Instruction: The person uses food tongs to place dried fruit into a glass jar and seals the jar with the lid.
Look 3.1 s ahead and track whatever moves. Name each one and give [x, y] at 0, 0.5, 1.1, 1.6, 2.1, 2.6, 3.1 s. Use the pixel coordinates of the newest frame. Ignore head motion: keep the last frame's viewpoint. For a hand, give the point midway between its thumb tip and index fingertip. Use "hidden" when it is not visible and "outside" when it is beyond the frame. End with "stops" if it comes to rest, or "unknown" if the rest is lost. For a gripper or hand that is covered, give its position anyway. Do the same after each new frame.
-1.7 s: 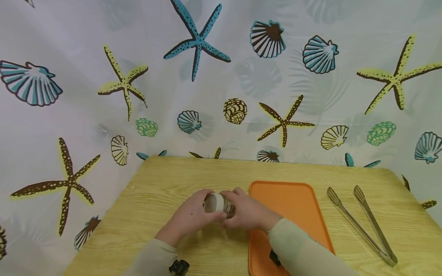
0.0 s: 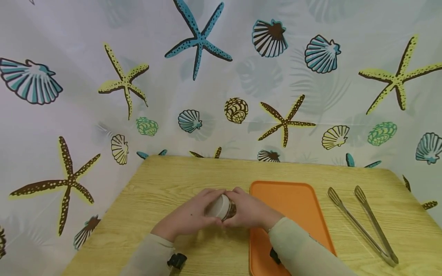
white jar lid: [220, 207] [220, 204] [221, 206] [220, 206] [222, 207] [224, 206] [230, 204]
right hand: [209, 202] [209, 204] [210, 202] [210, 202] [211, 203] [213, 204] [220, 205]

